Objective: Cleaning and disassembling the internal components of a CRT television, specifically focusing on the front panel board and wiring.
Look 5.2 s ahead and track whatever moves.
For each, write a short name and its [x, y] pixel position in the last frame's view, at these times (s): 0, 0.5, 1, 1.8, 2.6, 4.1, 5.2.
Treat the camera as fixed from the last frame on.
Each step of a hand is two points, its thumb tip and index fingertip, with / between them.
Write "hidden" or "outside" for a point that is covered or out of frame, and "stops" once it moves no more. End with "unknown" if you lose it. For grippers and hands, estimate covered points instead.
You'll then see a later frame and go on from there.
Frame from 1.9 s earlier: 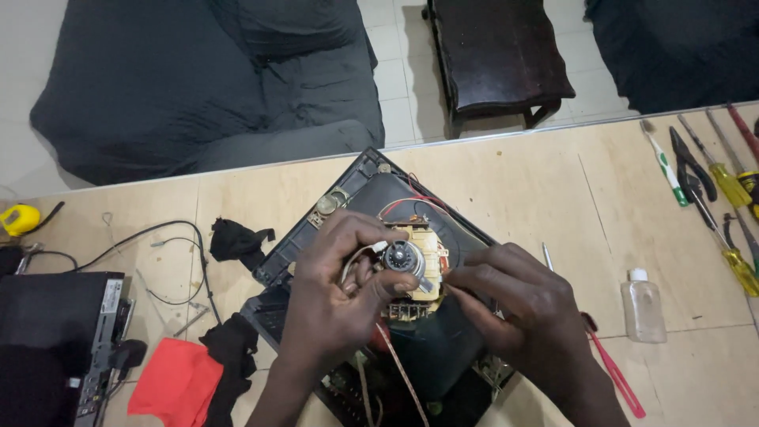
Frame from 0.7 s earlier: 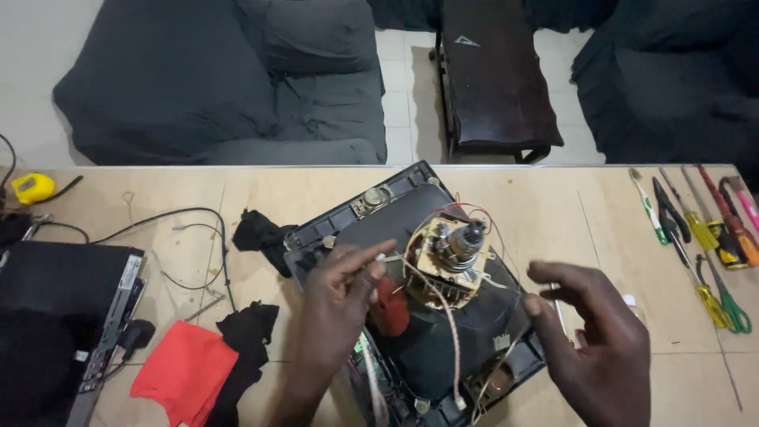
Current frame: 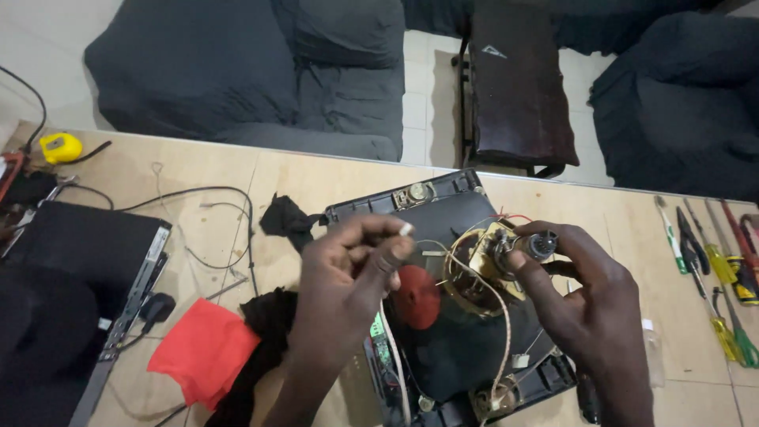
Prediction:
open CRT television assembly: [451, 299] [452, 297] [442, 301] [438, 309] [462, 310] [462, 317] [462, 317]
thin cream wire with small white plug: [401, 234] [422, 266] [432, 267] [473, 293] [484, 297] outside [365, 359]
flat white cable with plug: [397, 368] [413, 385] [424, 388] [483, 395] [514, 401] outside [614, 403]
left hand: [408, 242]/[411, 231] [419, 275]/[433, 256] [428, 274]/[437, 262] [475, 297]/[473, 301] [488, 301]/[485, 317] [542, 411]/[602, 387] [299, 318]/[340, 306]
right hand: [517, 254]/[519, 236] [524, 257]/[517, 233] [524, 265]/[513, 241] [521, 267]/[510, 246] [526, 266]/[507, 239] [675, 384]/[655, 377] [635, 365]/[606, 348]

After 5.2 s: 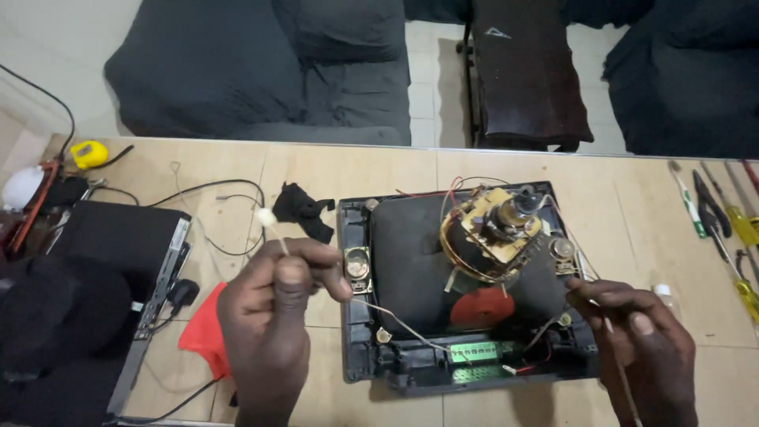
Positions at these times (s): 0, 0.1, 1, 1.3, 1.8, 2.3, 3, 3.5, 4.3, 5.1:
thin cream wire with small white plug: [356, 299] [319, 292] [421, 258] [420, 252] [437, 263] [434, 266] [442, 260] [449, 241] [447, 276] [439, 270]
flat white cable with plug: [617, 356] [613, 356] [513, 303] stops
left hand: [293, 260]/[333, 256] [262, 255]/[300, 244] [449, 249]/[451, 249] [447, 237]/[451, 245] [465, 248]/[466, 259] [461, 243]/[462, 242] [467, 240]/[467, 245] [476, 227]/[471, 237] [476, 257]/[478, 259] [465, 247]/[468, 251]
right hand: [633, 314]/[605, 301] [635, 310]/[602, 298] [516, 228]/[525, 200] [518, 228]/[528, 207] [516, 226]/[524, 207] [515, 224]/[522, 208] [516, 225]/[521, 204] [521, 231]/[526, 205] [518, 228]/[522, 208] [514, 225]/[520, 210]

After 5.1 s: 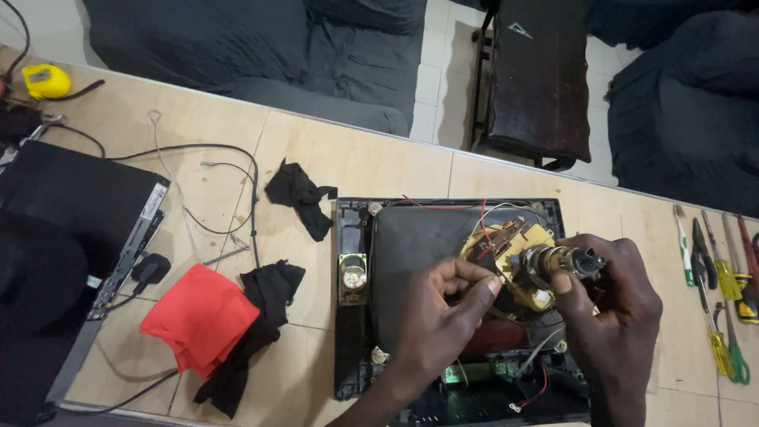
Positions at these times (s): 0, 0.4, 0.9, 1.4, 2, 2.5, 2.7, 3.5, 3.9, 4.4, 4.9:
open CRT television assembly: [457, 302] [459, 298] [468, 289] [467, 285] [465, 283] [469, 269] [472, 268] [463, 274] [458, 268] [449, 265] [446, 267]
thin cream wire with small white plug: [463, 299] [462, 294] [469, 282] [462, 267] [467, 273] [468, 263] [474, 260] [450, 253] [461, 260] [465, 262] [468, 258]
left hand: [498, 281]/[497, 283] [501, 278]/[498, 284] [502, 273]/[493, 280] [502, 266]/[496, 272] [501, 274]/[494, 275] [498, 271]/[485, 274] [503, 267]/[489, 271] [494, 253]/[491, 247] [493, 251]/[495, 255] stops
right hand: [560, 269]/[564, 250] [557, 269]/[559, 248] [563, 272]/[567, 251] [556, 275]/[568, 250] [510, 289]/[569, 230] [512, 287]/[573, 234] [514, 291]/[573, 227] [513, 289]/[572, 242] [512, 286]/[569, 249] [509, 282]/[569, 246] [509, 287]/[565, 245]

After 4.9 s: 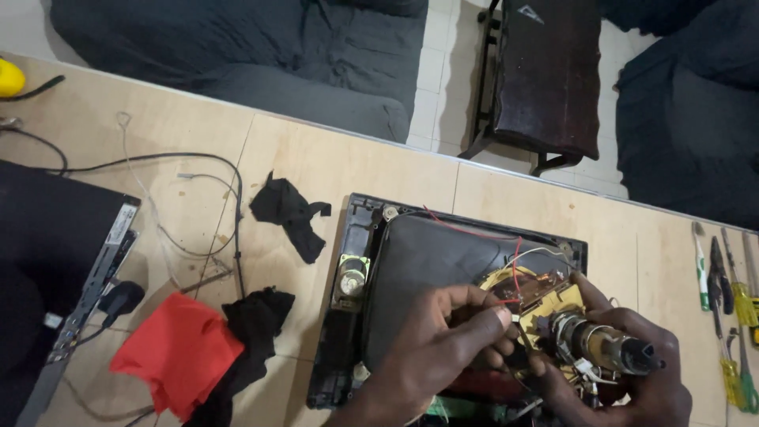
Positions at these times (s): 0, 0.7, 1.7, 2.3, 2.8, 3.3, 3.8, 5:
thin cream wire with small white plug: [480, 316] [479, 334] [516, 321] [531, 309] [553, 312] [567, 324] [543, 318] [480, 334]
left hand: [508, 313]/[508, 318] [511, 322]/[511, 321] [512, 313]/[515, 312] [529, 303]/[530, 310] [529, 308]/[533, 307] [509, 317]/[567, 293] [499, 322]/[529, 310] outside/[573, 418]
right hand: [528, 357]/[597, 315] [533, 363]/[592, 326] [535, 365]/[607, 312] [530, 364]/[591, 286] [536, 365]/[587, 289] [534, 365]/[591, 291] [533, 365]/[592, 292] outside

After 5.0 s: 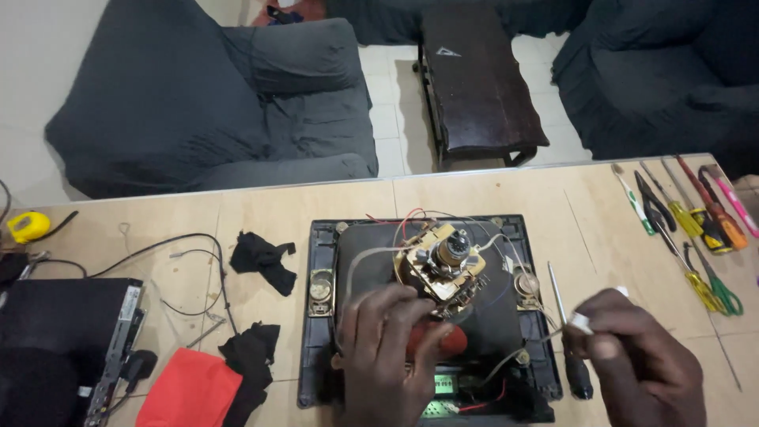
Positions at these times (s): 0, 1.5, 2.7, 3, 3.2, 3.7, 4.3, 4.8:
flat white cable with plug: [534, 344] [485, 302] [490, 315] [490, 304] [494, 299] [493, 294] [492, 310] [466, 312]
left hand: [449, 321]/[429, 306] [440, 312]/[448, 301] [440, 305]/[446, 298] [440, 307]/[447, 298] [444, 306]/[446, 297] [448, 304]/[446, 306] [451, 323]/[443, 296] [446, 308]/[441, 310]
right hand: [595, 339]/[577, 332] [476, 301]/[475, 287] [521, 313]/[520, 284] [486, 279]/[486, 248] [483, 273]/[478, 259] [491, 263]/[486, 273] [516, 304]/[516, 291] [481, 329]/[482, 324]

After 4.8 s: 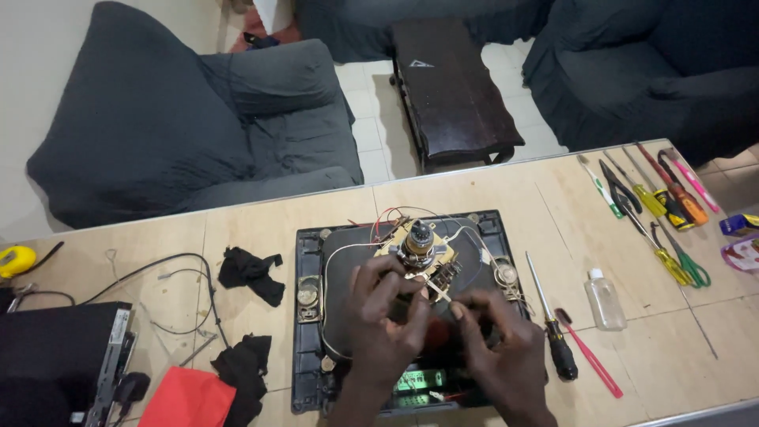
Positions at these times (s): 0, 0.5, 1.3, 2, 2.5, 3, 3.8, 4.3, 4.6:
flat white cable with plug: [444, 295] [431, 298] [435, 303] [491, 327] [492, 329] [486, 333] stops
thin colored wire bundle with wide white connector: [485, 253] [485, 253] [485, 253] [504, 246] [619, 205] [607, 215] [617, 205] [537, 227] [515, 236]
left hand: [421, 290]/[417, 293] [423, 289]/[414, 294] [429, 293]/[419, 288] [429, 294]/[417, 276] [430, 295]/[419, 279] [427, 298]/[415, 282] [426, 287]/[409, 270] [383, 283]/[365, 267] [404, 285]/[380, 256]
right hand: [458, 310]/[459, 306] [434, 303]/[438, 309] [442, 312]/[444, 310] [500, 253]/[506, 243] [625, 210]/[629, 206] [610, 218]/[614, 204] [619, 209]/[623, 195] [556, 233]/[551, 227] [527, 239]/[513, 241]

